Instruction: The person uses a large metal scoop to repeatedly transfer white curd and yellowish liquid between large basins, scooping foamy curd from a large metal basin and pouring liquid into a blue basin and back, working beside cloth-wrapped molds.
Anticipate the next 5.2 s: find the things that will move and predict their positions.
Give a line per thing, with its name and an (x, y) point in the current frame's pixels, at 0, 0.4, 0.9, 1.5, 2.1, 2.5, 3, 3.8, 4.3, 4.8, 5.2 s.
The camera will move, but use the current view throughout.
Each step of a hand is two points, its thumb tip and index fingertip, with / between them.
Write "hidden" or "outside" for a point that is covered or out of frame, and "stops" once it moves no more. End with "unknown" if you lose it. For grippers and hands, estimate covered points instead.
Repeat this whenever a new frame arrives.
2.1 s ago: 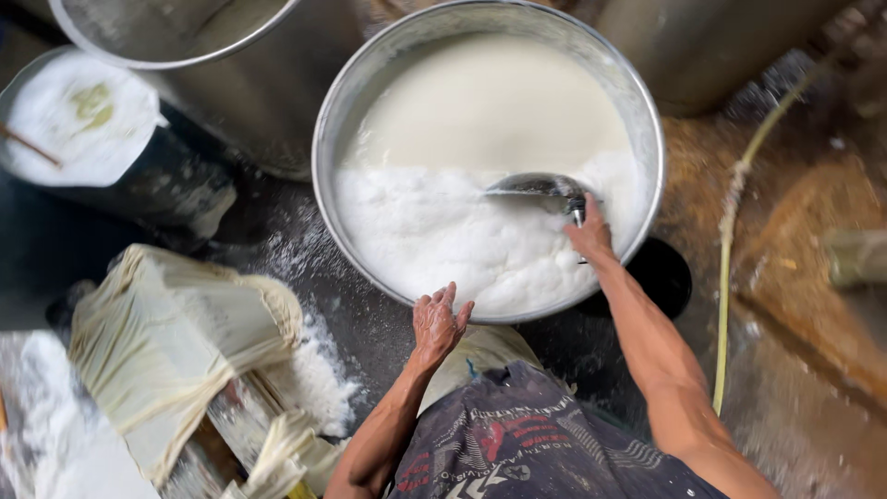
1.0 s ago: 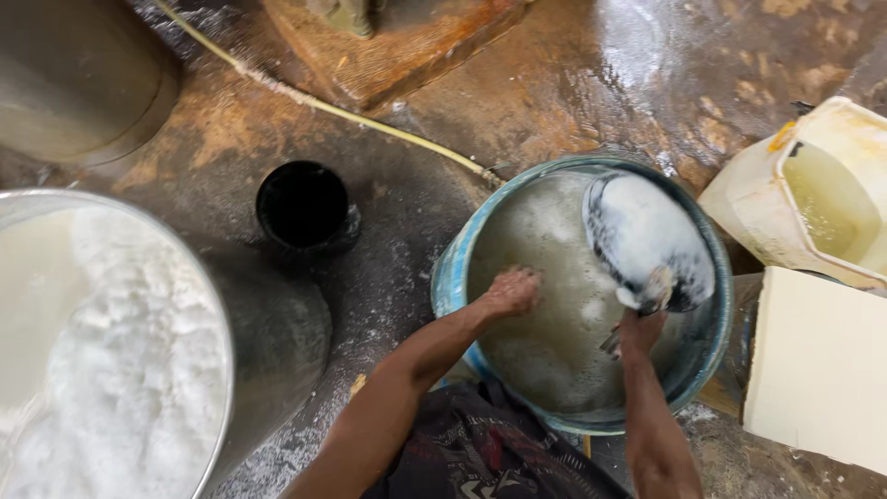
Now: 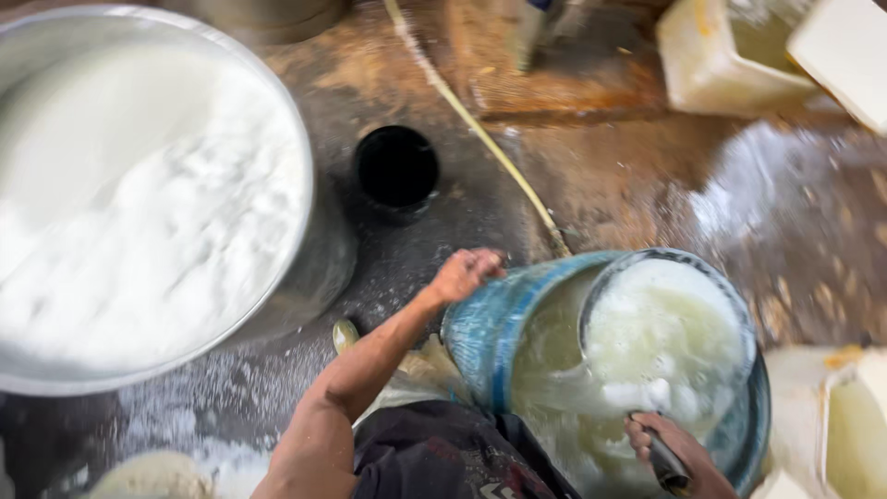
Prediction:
large metal scoop: (667, 342) (530, 237) (273, 202) (229, 139) (722, 278) (674, 393) (660, 350) (332, 193) (232, 189) (174, 43) (49, 134)
left hand: (495, 261)/(503, 265) (238, 295)/(199, 281) (237, 347)/(198, 335) (264, 382)/(216, 345) (241, 391)/(191, 346) (238, 366)/(186, 355) (220, 330)/(175, 321) (244, 405)/(213, 355) (250, 407)/(222, 358) (238, 415)/(222, 372) (221, 434)/(218, 383)
right hand: (636, 414)/(630, 424) (537, 321)/(536, 334) (327, 260)/(332, 264) (289, 185)/(294, 188) (621, 307)/(638, 303) (616, 420)/(627, 423) (597, 390)/(588, 393) (372, 261)/(373, 274) (272, 239)/(274, 239) (239, 81)/(241, 51) (126, 146)/(131, 145)

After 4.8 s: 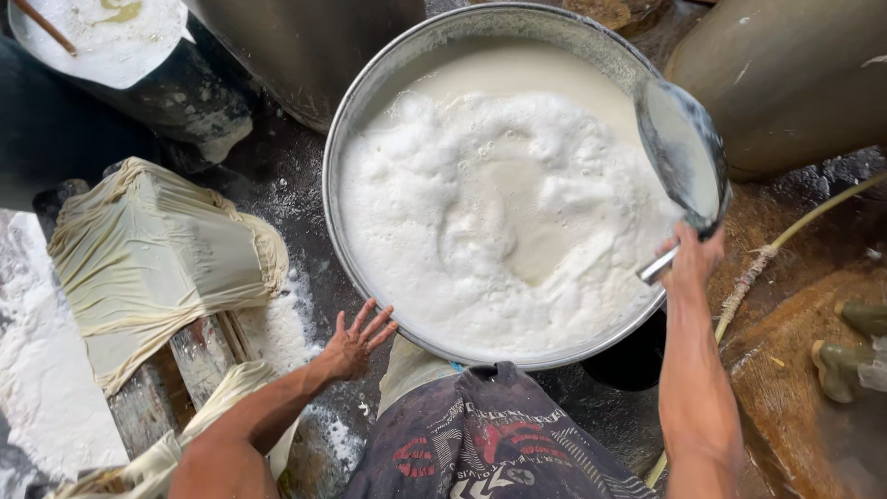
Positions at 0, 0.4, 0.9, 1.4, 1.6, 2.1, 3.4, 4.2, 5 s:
large metal scoop: (682, 155) (530, 88) (412, 121) (481, 158) (527, 169) (612, 219) (446, 161) (583, 229) (481, 118)
left hand: (366, 362)/(394, 324) (351, 368)/(385, 331) (357, 394)/(380, 342) (362, 392)/(386, 323) (368, 384)/(391, 318) (375, 383)/(397, 317) (370, 257)/(370, 268) (400, 243)/(395, 249) (432, 279)/(409, 280)
right hand: (678, 228)/(708, 210) (548, 144)/(550, 144) (444, 137)/(459, 109) (508, 179)/(520, 142) (553, 192)/(572, 158) (622, 272)/(633, 265) (476, 180)/(483, 143) (601, 281)/(614, 264) (497, 171)/(497, 173)

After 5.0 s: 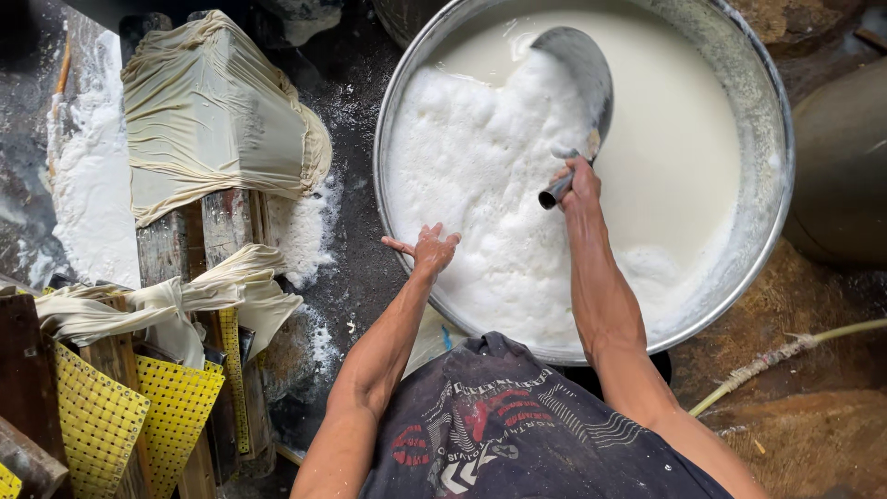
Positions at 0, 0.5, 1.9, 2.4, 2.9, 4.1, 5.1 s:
large metal scoop: (575, 86) (484, 109) (616, 174) (535, 70) (535, 138) outside outside
left hand: (459, 233)/(437, 226) (447, 219)/(430, 217) (464, 232)/(444, 224) (450, 230)/(431, 224) (456, 224)/(436, 220) (498, 389)/(498, 391) (501, 487)/(499, 489)
right hand: (569, 149)/(568, 151) (518, 136)/(537, 104) (592, 232)/(596, 235) (547, 122)/(554, 117) (546, 166)/(572, 144) outside outside

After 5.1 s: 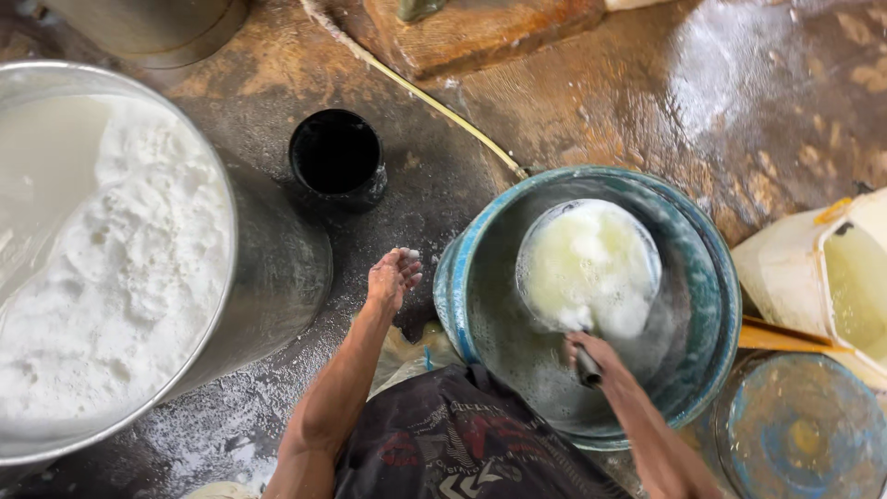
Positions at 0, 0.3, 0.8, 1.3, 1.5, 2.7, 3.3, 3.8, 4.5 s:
large metal scoop: (588, 270) (578, 242) (348, 209) (153, 230) (129, 204) (599, 288) (557, 214) (302, 208) (114, 162)
left hand: (398, 245)/(407, 246) (411, 238)/(418, 237) (279, 245)/(297, 243) (111, 305)/(119, 299) (109, 288)/(116, 283) (354, 288)/(350, 293) (272, 351)/(281, 360) (202, 427)/(197, 440) (176, 471)/(178, 478)
right hand: (566, 328)/(565, 337) (596, 321)/(595, 336) (409, 275)/(412, 286) (237, 258)/(241, 263) (217, 236)/(217, 237) (563, 320)/(560, 327) (563, 293)/(565, 306) (364, 261)/(369, 270) (208, 181)/(208, 180)

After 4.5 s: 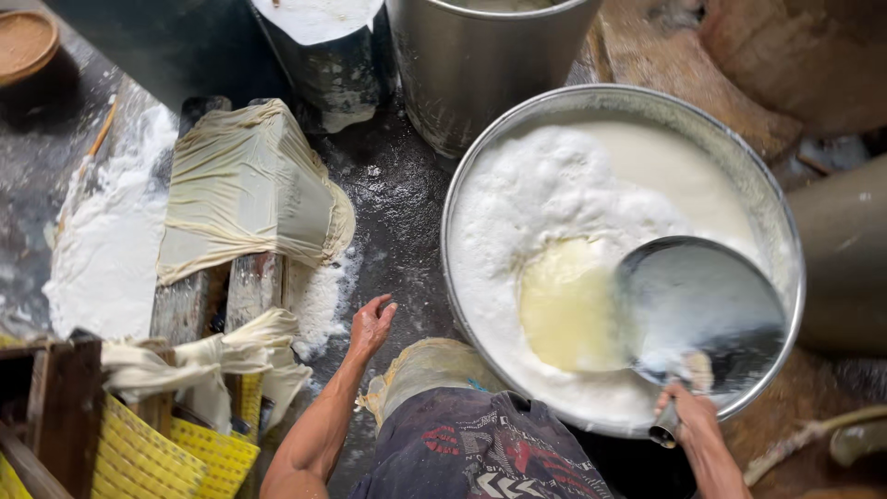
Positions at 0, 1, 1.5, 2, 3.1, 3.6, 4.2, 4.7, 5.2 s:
large metal scoop: (699, 313) (561, 139) (586, 216) (695, 294) (556, 162) (582, 237) (690, 310) (663, 250) (587, 160)
left hand: (397, 304)/(389, 294) (537, 330)/(525, 313) (549, 345)/(540, 322) (491, 351)/(475, 326) (474, 360)/(438, 337) (481, 357)/(443, 331) (489, 352)/(448, 323) (483, 356)/(444, 330) (474, 359)/(435, 336)
right hand: (664, 389)/(665, 388) (582, 164)/(593, 162) (606, 232)/(631, 209) (717, 345)/(730, 330) (581, 198)/(586, 188) (606, 259)/(624, 226) (704, 367)/(716, 354) (645, 299)/(652, 311) (598, 186)/(601, 183)

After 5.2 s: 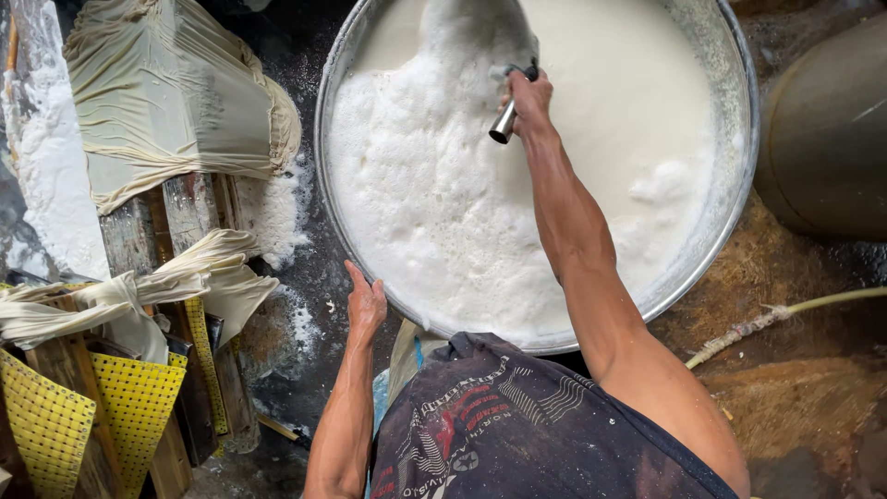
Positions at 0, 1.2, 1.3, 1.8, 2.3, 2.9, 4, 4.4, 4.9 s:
large metal scoop: (492, 28) (622, 192) (628, 206) (587, 131) (500, 19) (513, 105) (578, 99) (466, 25) (472, 99)
left hand: (380, 276)/(340, 255) (395, 266)/(351, 240) (395, 266)/(351, 240) (388, 271)/(347, 247) (380, 277)/(340, 257) (384, 269)/(342, 247) (385, 253)/(341, 234) (381, 257)/(337, 240) (382, 260)/(338, 240)
right hand: (506, 65)/(515, 59) (628, 255)/(652, 241) (627, 273)/(644, 263) (565, 190)/(566, 204) (515, 67)/(522, 59) (539, 130)/(557, 99) (543, 162)/(545, 162) (505, 76)/(513, 63) (496, 116)/(516, 92)

